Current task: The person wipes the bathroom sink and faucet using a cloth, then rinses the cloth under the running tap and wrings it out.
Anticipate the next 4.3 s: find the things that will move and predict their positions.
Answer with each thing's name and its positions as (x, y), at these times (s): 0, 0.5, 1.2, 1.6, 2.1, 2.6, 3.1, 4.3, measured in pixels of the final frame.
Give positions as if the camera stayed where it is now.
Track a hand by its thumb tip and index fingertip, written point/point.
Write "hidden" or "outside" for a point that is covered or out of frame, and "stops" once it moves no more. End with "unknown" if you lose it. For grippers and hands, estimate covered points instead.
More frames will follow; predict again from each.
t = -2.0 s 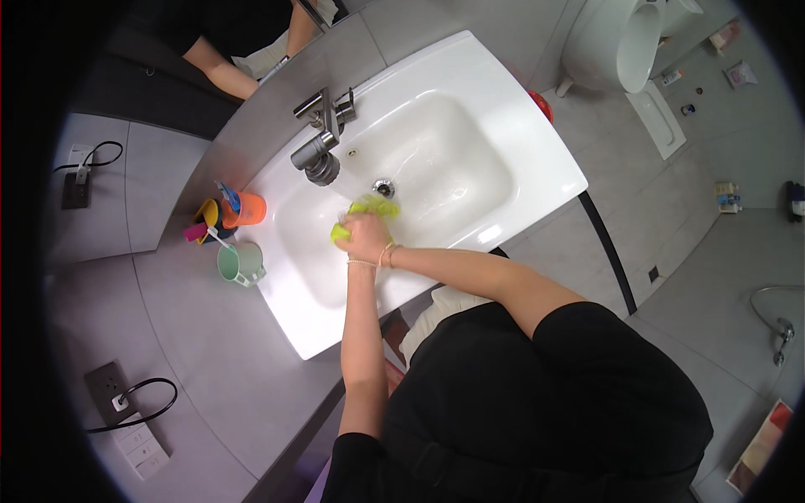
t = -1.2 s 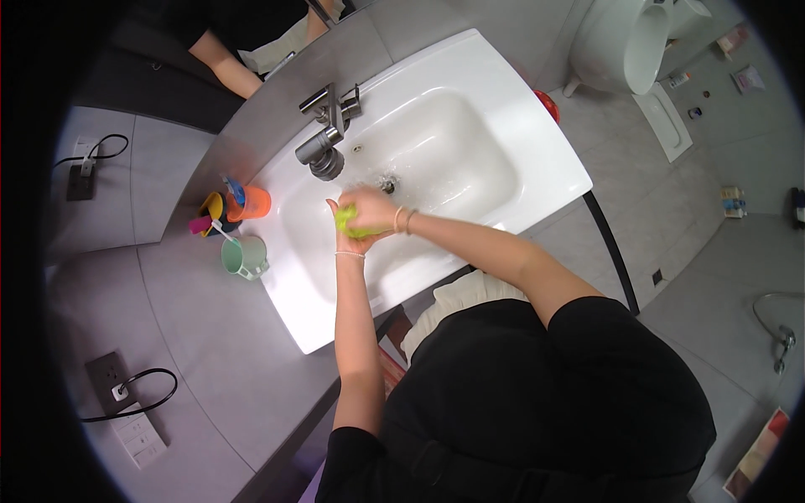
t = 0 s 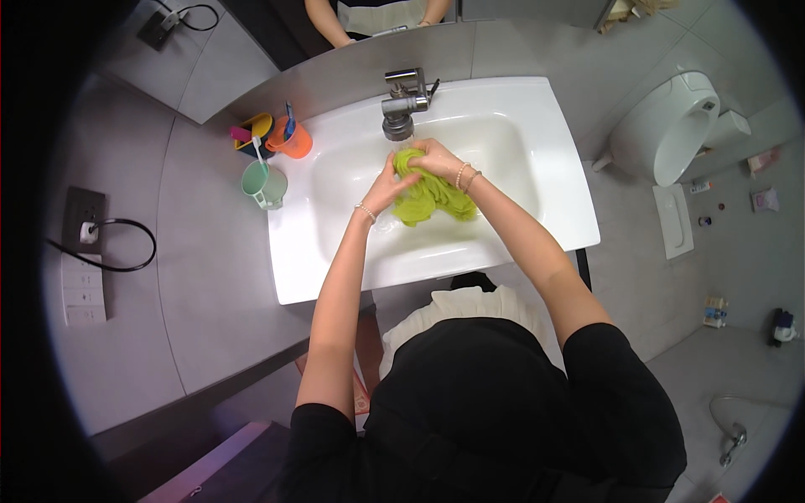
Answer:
lime green cloth: (428, 192) (399, 187) (385, 199) (415, 193) (397, 190) (427, 180) (418, 182) (423, 187)
left hand: (415, 174)/(402, 154) (390, 148)/(392, 143) (364, 187)/(386, 180) (393, 178)/(405, 176) (375, 170)/(407, 175) (409, 169)/(414, 174) (418, 193)/(410, 181) (388, 175)/(403, 193)
right hand: (408, 164)/(403, 159) (409, 197)/(403, 182) (358, 214)/(361, 198) (386, 173)/(400, 174) (386, 197)/(393, 186) (432, 149)/(428, 155) (420, 159)/(411, 150) (406, 165)/(410, 165)

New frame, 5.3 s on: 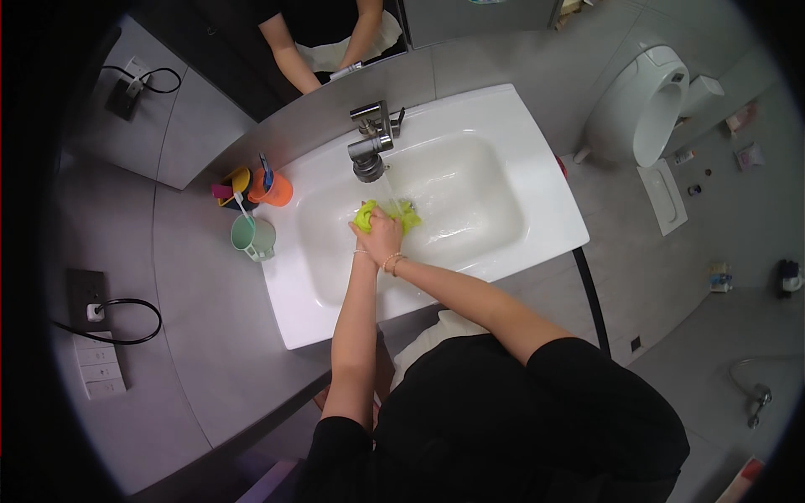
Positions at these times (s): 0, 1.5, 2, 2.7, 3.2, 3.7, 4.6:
lime green cloth: (381, 216) (423, 183) (394, 201) (385, 209) (317, 232) (356, 246) (370, 239)
left hand: (366, 205)/(388, 204) (425, 222)/(414, 206) (372, 185)/(373, 178) (389, 209)/(386, 202) (310, 228)/(315, 218) (358, 241)/(353, 247) (364, 216)/(360, 216)
right hand: (350, 228)/(366, 223) (423, 146)/(412, 137) (403, 215)/(405, 190) (423, 129)/(426, 115) (407, 142)/(410, 133) (354, 241)/(344, 261) (363, 258)/(365, 255)

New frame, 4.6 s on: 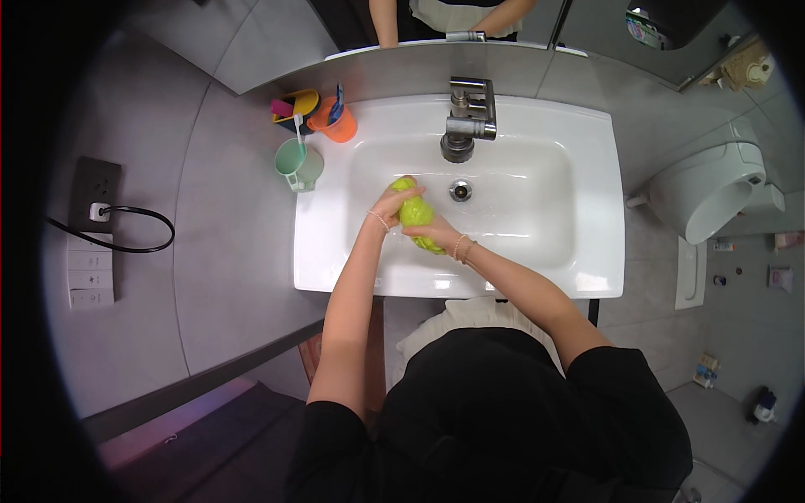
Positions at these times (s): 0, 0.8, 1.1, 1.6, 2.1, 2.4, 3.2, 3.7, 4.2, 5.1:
lime green cloth: (415, 213) (401, 220) (407, 214) (423, 212) (412, 225) (416, 216) (414, 207) (418, 231) (378, 237) (413, 229)
left hand: (418, 187)/(413, 185) (364, 190)/(391, 173) (417, 192)/(413, 191) (424, 193)/(406, 185) (364, 192)/(391, 189) (430, 180)/(420, 182) (402, 165)/(404, 174) (441, 282)/(418, 279) (408, 185)/(403, 209) (429, 187)/(425, 205)
right hand: (402, 230)/(404, 226) (402, 225)/(380, 236) (394, 233)/(398, 227) (413, 225)/(423, 216) (429, 205)/(390, 213) (403, 233)/(403, 232) (409, 224)/(413, 209) (419, 186)/(400, 193) (359, 264)/(385, 254) (398, 262)/(396, 256)

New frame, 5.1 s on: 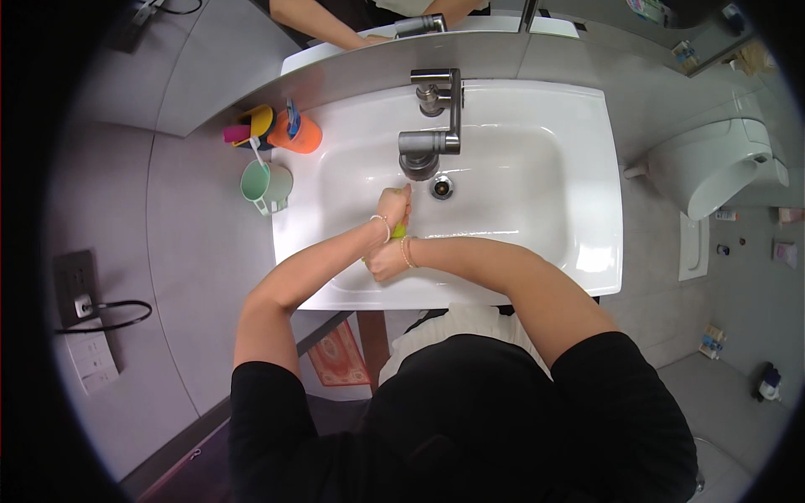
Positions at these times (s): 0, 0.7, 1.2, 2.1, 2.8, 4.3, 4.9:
lime green cloth: (398, 231) (399, 209) (393, 197) (368, 255) (377, 247) (380, 258) (367, 322)
left hand: (410, 185)/(407, 205) (387, 158)/(392, 184) (350, 157)/(363, 182) (371, 166)/(351, 202) (303, 183)/(389, 165) (443, 313)/(430, 308) (398, 230)/(378, 262)
right hand: (385, 267)/(383, 261) (399, 238)/(402, 233) (408, 227)/(414, 218) (342, 241)/(343, 229) (367, 226)/(346, 249) (382, 264)/(359, 214) (354, 375)/(356, 362)

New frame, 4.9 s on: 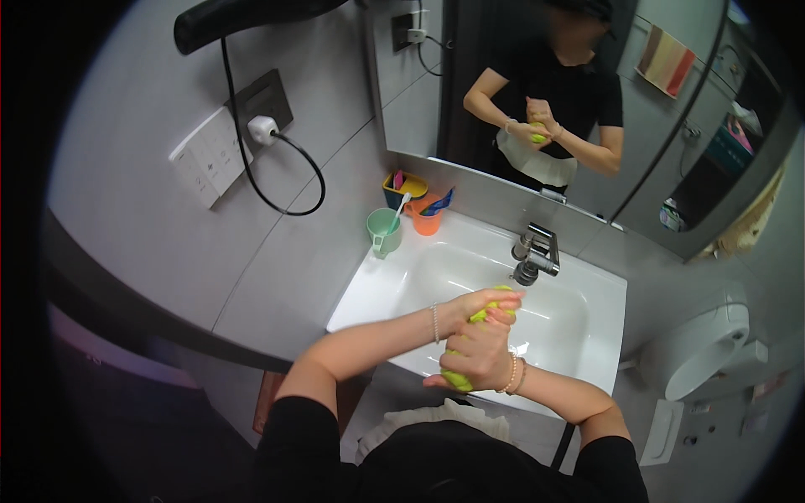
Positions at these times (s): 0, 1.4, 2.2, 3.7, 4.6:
lime green cloth: (474, 337) (442, 276) (383, 448) (328, 471) (291, 441)
left hand: (522, 290)/(499, 305) (439, 242)/(447, 259) (339, 404)/(337, 401) (306, 465)/(318, 451) (287, 437)/(292, 420)
right hand: (435, 376)/(450, 362) (452, 331)/(450, 324) (383, 425)/(394, 427) (313, 455)/(307, 454) (314, 311)/(323, 279)

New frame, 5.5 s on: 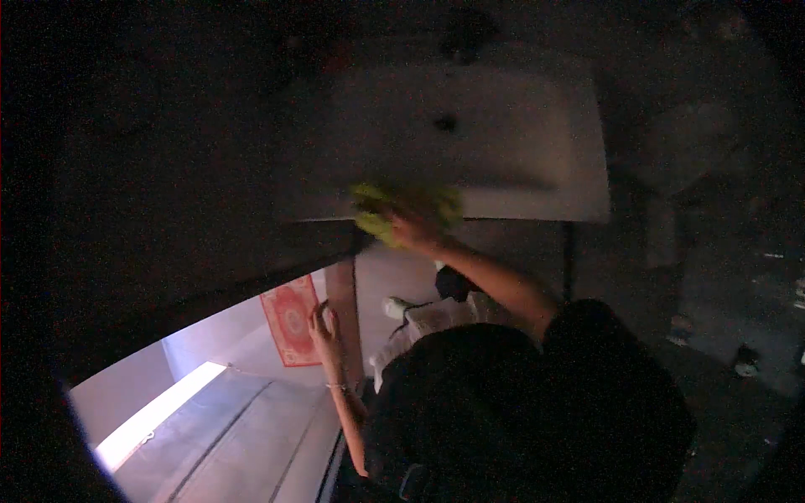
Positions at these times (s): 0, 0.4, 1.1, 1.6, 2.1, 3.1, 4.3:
lime green cloth: (400, 211) (353, 258) (289, 327) (187, 349) (128, 276) (152, 89) outside
mesh door curtain with dark trim: hidden hidden (166, 86) (166, 86) (166, 86) outside hidden
left hand: (331, 314)/(324, 304) (360, 303)/(349, 292) (271, 403)/(270, 407) (213, 363)/(207, 359) (138, 287)/(134, 273) (165, 1)/outside outside
right hand: (404, 221)/(409, 198) (523, 239)/(534, 228) (283, 319)/(287, 308) (177, 354)/(178, 350) (117, 274)/(117, 274) (156, 73)/(158, 71) unknown

